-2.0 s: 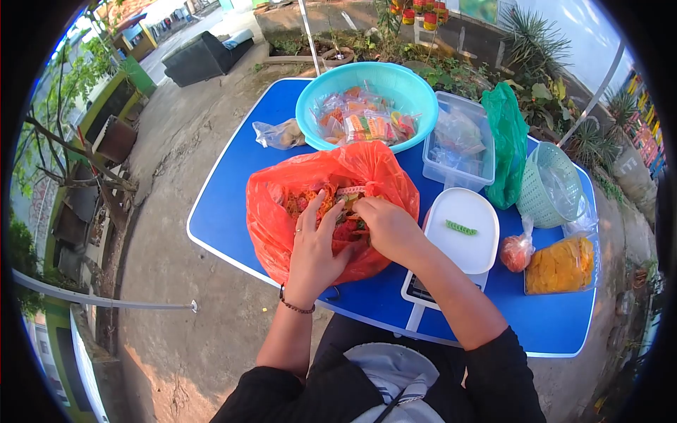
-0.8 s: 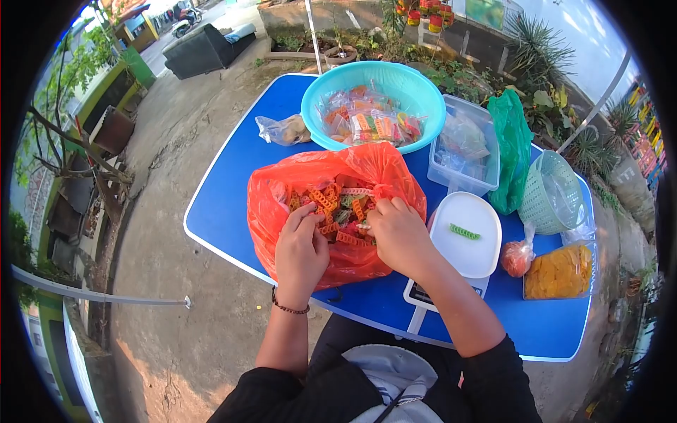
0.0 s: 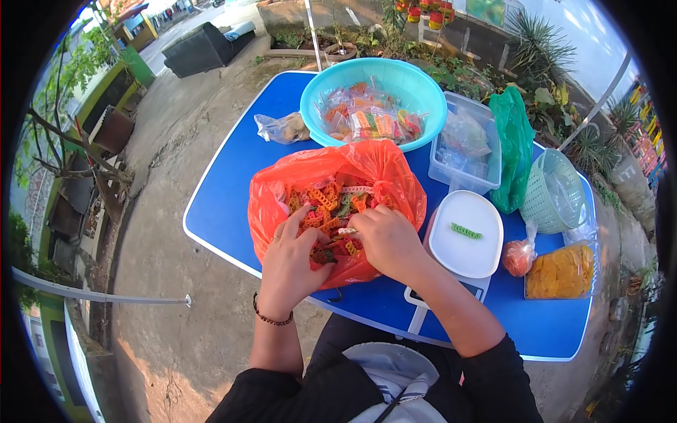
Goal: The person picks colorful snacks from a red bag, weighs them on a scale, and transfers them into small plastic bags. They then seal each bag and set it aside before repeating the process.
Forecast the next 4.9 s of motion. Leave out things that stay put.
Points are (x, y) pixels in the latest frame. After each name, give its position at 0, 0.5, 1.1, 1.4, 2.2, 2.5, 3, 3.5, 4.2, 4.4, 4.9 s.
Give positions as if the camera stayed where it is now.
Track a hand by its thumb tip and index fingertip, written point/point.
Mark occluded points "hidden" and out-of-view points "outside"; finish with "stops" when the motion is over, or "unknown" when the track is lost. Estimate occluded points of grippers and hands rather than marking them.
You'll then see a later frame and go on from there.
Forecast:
white lattice snack stick: (347, 231) (353, 229) (362, 219) (377, 212) (474, 230) (474, 230) (474, 230) (474, 230) (483, 227) (487, 229) (491, 229)
orange lattice snack stick: hidden hidden hidden (368, 203) (466, 244) stops
yellow lattice snack stick: hidden hidden hidden hidden hidden hidden (465, 223) (479, 214) (481, 221) stops
left hand: (327, 265)/(324, 242) (339, 245)/(339, 236) (345, 229)/(341, 220) (358, 216)/(355, 204) (341, 220)/(347, 209) (344, 219)/(351, 209) (453, 223)/(463, 213) (456, 213)/(464, 204) (456, 220)/(470, 215) (455, 220)/(468, 215) (442, 216)/(464, 214)
right hand: (366, 234)/(361, 228) (364, 238)/(362, 233) (362, 232)/(357, 216) (370, 221)/(369, 208) (367, 244)/(359, 236) (369, 251)/(361, 238) (475, 229)/(476, 218) (501, 240)/(502, 234) (489, 245)/(490, 240) (497, 242)/(498, 236) (501, 243)/(502, 236)

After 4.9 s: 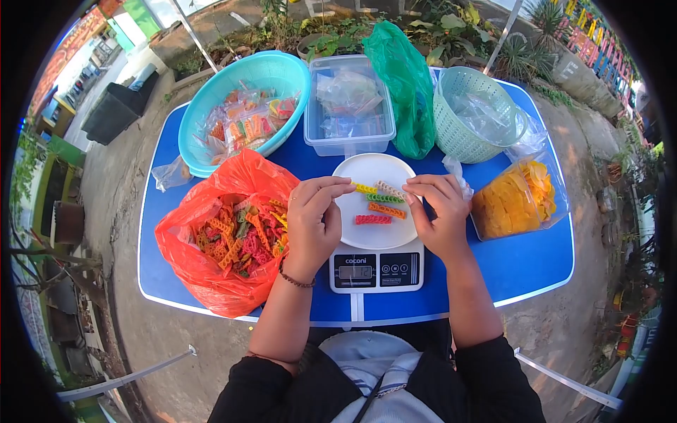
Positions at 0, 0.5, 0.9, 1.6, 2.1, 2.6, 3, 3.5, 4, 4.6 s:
red lattice snack stick: (373, 220) (373, 220) (373, 220) (373, 220) (378, 226) (389, 202) (392, 195) hidden hidden hidden
left hand: (326, 198)/(347, 186) (322, 202)/(347, 187) (322, 205)/(348, 189) (323, 204)/(348, 191) (323, 204)/(348, 191) (323, 206)/(348, 191) (328, 208)/(350, 193) (255, 243)/(263, 226) (269, 243)/(275, 228) (343, 124)/(351, 111)
right hand: (413, 198)/(409, 190) (415, 209)/(408, 204) (405, 219)/(400, 214) (402, 217)/(402, 211) (391, 232)/(391, 223) (397, 212)/(400, 204) (398, 205)/(399, 197) (318, 237)/(309, 231) (303, 257)/(292, 248) (370, 136)/(365, 128)

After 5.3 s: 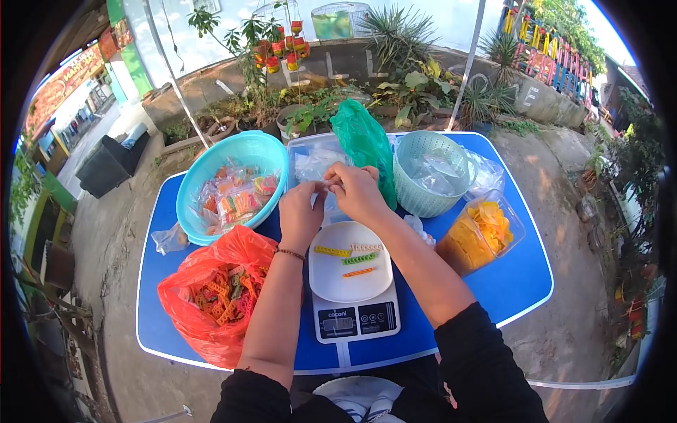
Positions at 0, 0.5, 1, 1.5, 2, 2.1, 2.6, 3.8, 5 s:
green lattice snack stick: (360, 258) (360, 258) (360, 258) (360, 258) (360, 258) (360, 258) (349, 260) (338, 286) (334, 302)
orange lattice snack stick: (360, 272) (360, 272) (360, 272) (360, 272) (360, 272) (360, 272) (360, 272) (360, 272) (377, 240)
small clear zip bag: (327, 195) (349, 255) (341, 266) (334, 283) (312, 265) (313, 268) (327, 272) (336, 277) (337, 296)
left hand: (321, 194)/(321, 186) (341, 253)/(346, 249) (334, 271)/(326, 263) (339, 279)/(348, 272) (303, 247)/(313, 244) (310, 253)/(315, 249) (338, 272)/(328, 257) (327, 258)/(339, 255) (332, 259)/(347, 250)
right hand: (335, 187)/(328, 181) (358, 247)/(355, 241) (353, 272)/(345, 258) (345, 278)/(343, 272) (375, 256)/(370, 249) (374, 258)/(369, 252) (372, 255)/(365, 248) (352, 282)/(348, 259) (389, 243)/(394, 235)

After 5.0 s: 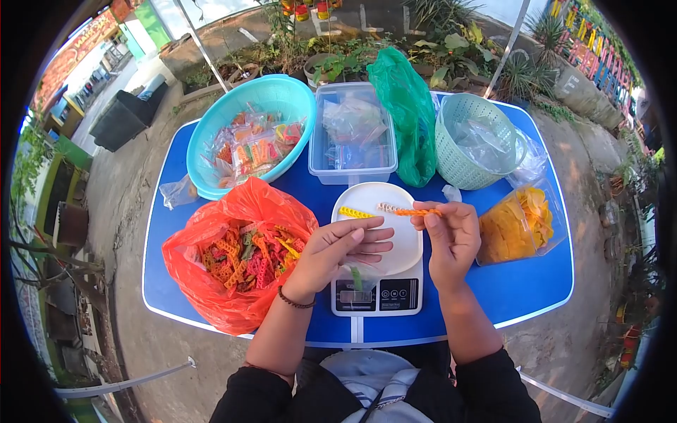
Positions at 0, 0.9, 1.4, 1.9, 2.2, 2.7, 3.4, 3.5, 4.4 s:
green lattice snack stick: (357, 278) (349, 259) (360, 254) (369, 247) (367, 253) (370, 259) (359, 249) (352, 242) (355, 242)
orange lattice snack stick: (417, 213) (402, 226) (420, 216) (417, 217) (405, 225) (400, 231) (351, 245) (342, 240) hidden
yellow lattice snack stick: (357, 214) (357, 214) (357, 214) (357, 214) (357, 214) (357, 214) (357, 214) (357, 214) (387, 224)
small clear zip bag: (361, 271) (361, 251) (371, 236) (361, 237) (363, 246) (364, 250) (360, 234) (348, 227) (352, 232)
left hand: (361, 228)/(379, 218) (351, 228)/(364, 212) (364, 239)/(363, 232) (366, 237)/(359, 218) (369, 242)/(369, 229) (372, 246)/(374, 228) (346, 217)/(362, 215) (328, 208)/(350, 208) (354, 225)/(352, 210)
right hand: (429, 219)/(436, 210) (381, 246)/(383, 242) (426, 222)/(435, 199) (420, 225)/(438, 206) (411, 231)/(427, 213) (402, 237)/(411, 222) (396, 239)/(394, 219) (400, 231)/(396, 209) (403, 223)/(400, 219)

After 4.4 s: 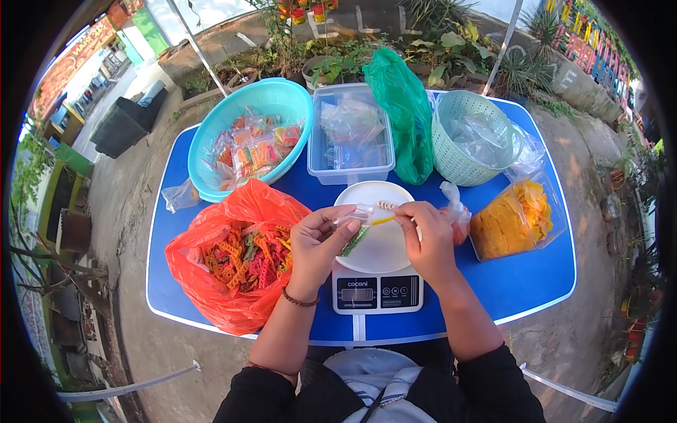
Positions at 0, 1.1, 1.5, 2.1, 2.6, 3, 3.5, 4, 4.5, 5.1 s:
green lattice snack stick: (354, 240) (370, 261) (367, 260) (385, 232) (384, 230) (367, 228) (359, 242) (368, 247) (378, 253) hidden
white lattice snack stick: (390, 206) (390, 206) (390, 206) (393, 207) (394, 207) (395, 207) (393, 219) (423, 220) (391, 228) (368, 236)
orange lattice snack stick: hidden (360, 255) (357, 254) (358, 240) (359, 228) (359, 223) hidden hidden hidden hidden
yellow lattice snack stick: (384, 220) (373, 245) (366, 250) (374, 232) (372, 226) (352, 225) (359, 233) (367, 241) (375, 250) (378, 243)
small clear zip bag: (351, 229) (371, 247) (368, 244) (375, 223) (371, 220) (353, 220) (359, 228) (368, 239) (377, 242) (371, 235)
left hand: (352, 223)/(351, 208) (365, 232)/(380, 228) (360, 227)/(379, 224) (366, 233)/(365, 218) (374, 241)/(368, 230) (363, 233)/(352, 221) (353, 222)/(364, 216) (379, 242)/(379, 222) (373, 239)/(383, 227) (374, 240)/(381, 219)
right hand: (401, 220)/(398, 216) (389, 241)/(395, 234) (382, 250)/(387, 239) (385, 239)/(402, 202) (385, 242)/(398, 209) (400, 223)/(401, 204) (397, 225)/(397, 211) (417, 231)/(443, 209) (396, 232)/(405, 222) (382, 243)/(383, 226)

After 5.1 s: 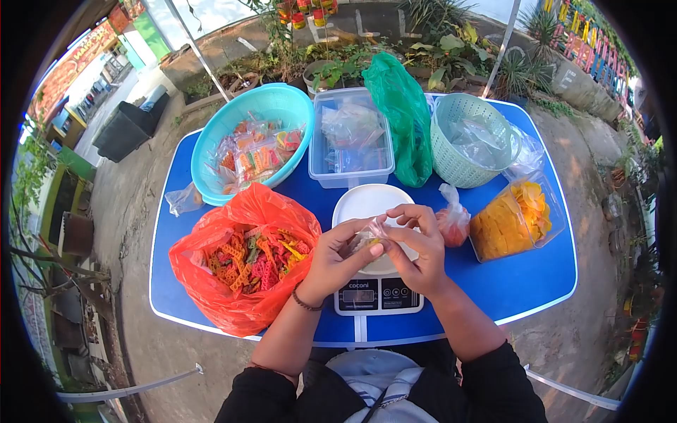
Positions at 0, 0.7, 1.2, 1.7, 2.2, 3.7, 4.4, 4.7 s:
green lattice snack stick: hidden hidden hidden hidden (391, 246) (384, 219) (384, 210) (380, 208)
white lattice snack stick: (368, 237) hidden hidden hidden (364, 247) (360, 228) (361, 217) (357, 215)
yellow lattice snack stick: (377, 243) (380, 250) (381, 253) (381, 248) (381, 244) (372, 223) (372, 214) (368, 212)
small clear zip bag: (371, 237) (379, 247) (380, 251) (380, 247) (376, 243) (372, 215) (371, 207) (367, 204)
left hand: (374, 241)/(381, 221) (373, 244)/(366, 240) (375, 245)/(371, 244) (374, 249)/(373, 246) (377, 246)/(371, 242) (353, 237)/(359, 213) stops
right hand: (382, 245)/(383, 228) (393, 243)/(395, 238) (389, 252)/(389, 247) (386, 252)/(389, 248) (392, 241)/(399, 235) (383, 240)/(382, 222) (388, 232)/(385, 219) (384, 233)/(381, 217)

